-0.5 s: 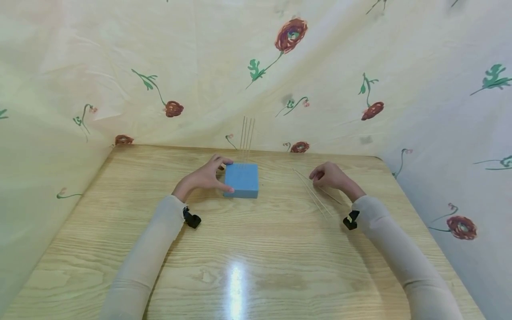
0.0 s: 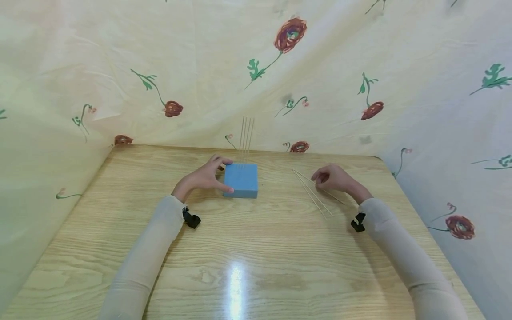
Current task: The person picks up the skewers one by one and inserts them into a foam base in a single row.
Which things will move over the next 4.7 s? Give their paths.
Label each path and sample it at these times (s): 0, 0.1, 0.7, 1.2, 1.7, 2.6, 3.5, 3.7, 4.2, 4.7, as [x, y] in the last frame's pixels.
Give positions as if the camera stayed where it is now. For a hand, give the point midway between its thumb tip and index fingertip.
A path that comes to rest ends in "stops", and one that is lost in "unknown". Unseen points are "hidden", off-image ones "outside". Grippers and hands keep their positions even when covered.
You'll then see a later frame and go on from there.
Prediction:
thin wooden skewer: [318, 187] [318, 187] [319, 185] [318, 184] [318, 183] [309, 166] [288, 144] [286, 142] [277, 140] [271, 136]
right hand: [324, 183] [324, 184] [327, 184] [324, 183] [322, 180] [316, 167] [298, 149] [294, 147] [284, 145] [278, 147]

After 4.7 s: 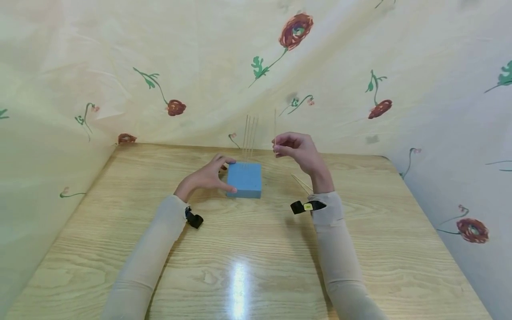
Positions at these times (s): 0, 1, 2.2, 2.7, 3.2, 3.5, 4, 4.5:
thin wooden skewer: [275, 136] [266, 135] [260, 141] stops
right hand: [282, 146] [272, 143] [266, 145] stops

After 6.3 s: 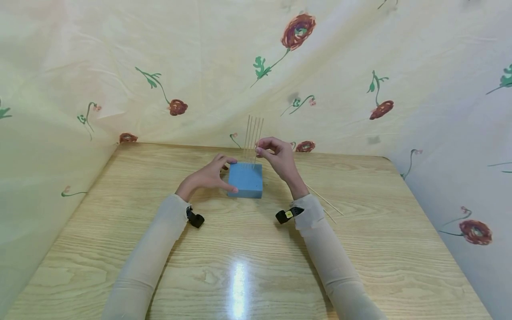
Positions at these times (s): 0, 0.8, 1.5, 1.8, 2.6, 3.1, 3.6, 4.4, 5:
right hand: [265, 147] [265, 147] [269, 146] [274, 149] [303, 169] [317, 182] [319, 189] [322, 189] [324, 188]

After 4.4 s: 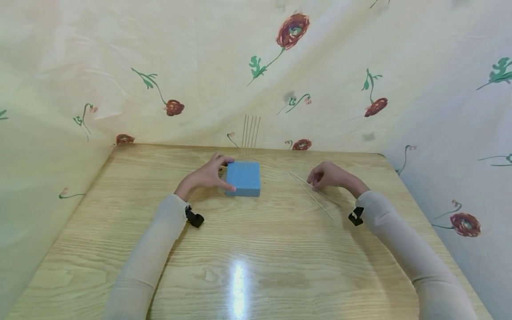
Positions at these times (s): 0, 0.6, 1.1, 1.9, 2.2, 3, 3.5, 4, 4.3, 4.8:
thin wooden skewer: [317, 189] [317, 189] [318, 189] [319, 188] [318, 183] [307, 168] [296, 157] [287, 147] [285, 143] [278, 138]
right hand: [319, 187] [321, 185] [321, 186] [323, 185] [322, 180] [316, 170] [306, 159] [296, 152] [293, 148] [286, 145]

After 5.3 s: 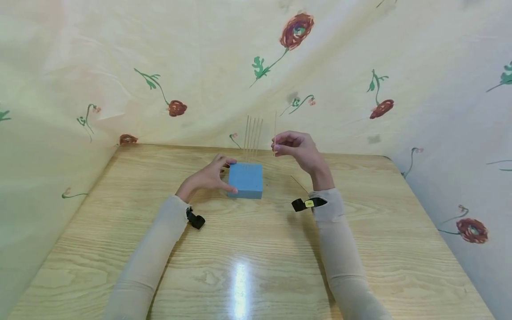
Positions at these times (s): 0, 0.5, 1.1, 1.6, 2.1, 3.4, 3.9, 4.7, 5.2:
thin wooden skewer: [275, 139] [269, 137] [266, 138] [265, 139] [264, 140] [263, 141] stops
right hand: [282, 145] [276, 142] [273, 142] [272, 143] [271, 143] [269, 145] stops

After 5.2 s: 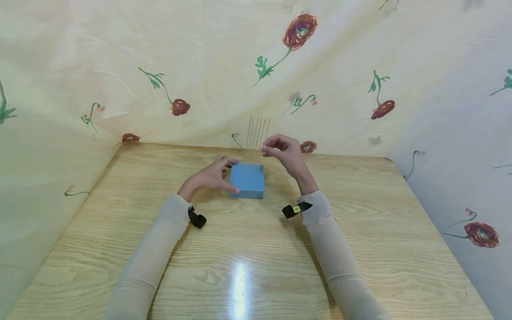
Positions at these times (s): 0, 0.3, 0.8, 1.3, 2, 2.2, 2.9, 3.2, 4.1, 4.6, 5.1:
right hand: [271, 147] [271, 147] [271, 146] [271, 146] [270, 147] [270, 147] [271, 149] [272, 150] [289, 160] [306, 175] [316, 186]

